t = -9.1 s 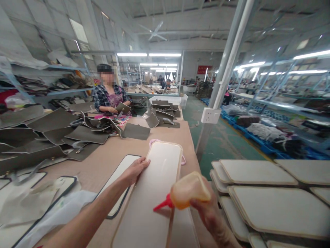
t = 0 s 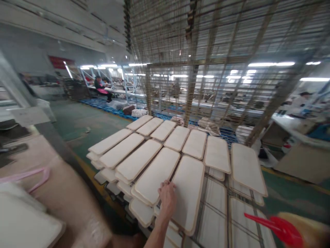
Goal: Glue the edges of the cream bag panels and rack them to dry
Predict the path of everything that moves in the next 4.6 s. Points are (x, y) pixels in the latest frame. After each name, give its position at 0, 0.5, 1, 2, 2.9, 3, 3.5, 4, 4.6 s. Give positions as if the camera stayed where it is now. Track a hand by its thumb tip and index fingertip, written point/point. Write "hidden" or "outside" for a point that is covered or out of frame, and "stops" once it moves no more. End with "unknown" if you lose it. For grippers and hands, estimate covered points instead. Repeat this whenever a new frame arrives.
glue squeeze bottle with red nozzle: hidden hidden (112, 171) (47, 159) outside outside outside outside outside
cream rounded bag panel: (187, 191) (179, 177) (124, 167) hidden hidden hidden hidden hidden hidden
cream rounded bag panel: (23, 222) (23, 222) (23, 222) outside hidden hidden hidden hidden hidden
left hand: (170, 189)/(176, 188) (182, 197)/(174, 174) outside outside outside outside unknown

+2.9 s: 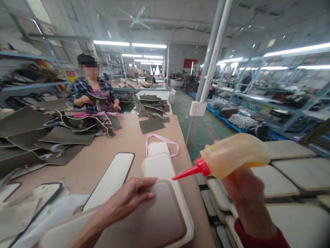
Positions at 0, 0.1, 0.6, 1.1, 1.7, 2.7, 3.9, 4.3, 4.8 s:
glue squeeze bottle with red nozzle: (232, 156) (229, 157) (201, 168) (213, 180) (230, 193) (236, 204) (233, 205) (234, 202) (223, 183)
cream rounded bag panel: (126, 224) (106, 231) (98, 215) (98, 231) (92, 238) (88, 245) (105, 222) (119, 210) (133, 207)
left hand: (157, 194)/(161, 192) (152, 203)/(157, 203) (130, 216)/(141, 210) (140, 232)/(159, 225) (141, 221)/(156, 217) (138, 206)/(141, 208) (137, 177)/(147, 175) (139, 167)/(148, 161) (143, 166)/(147, 158)
right hand: (238, 159)/(232, 142) (232, 163)/(229, 140) (201, 179)/(200, 144) (219, 201)/(212, 150) (232, 211)/(233, 164) (228, 221)/(237, 172) (221, 221)/(221, 190) (236, 212)/(238, 177) (220, 191)/(232, 173)

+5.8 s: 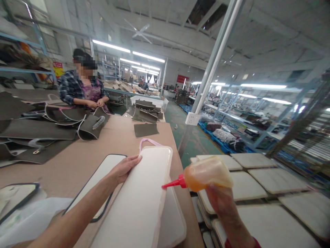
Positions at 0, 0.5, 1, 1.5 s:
glue squeeze bottle with red nozzle: (206, 174) (209, 171) (230, 160) (223, 167)
right hand: (207, 183)/(210, 166) (210, 180)/(208, 166) (229, 165)/(231, 152) (223, 174)/(226, 154)

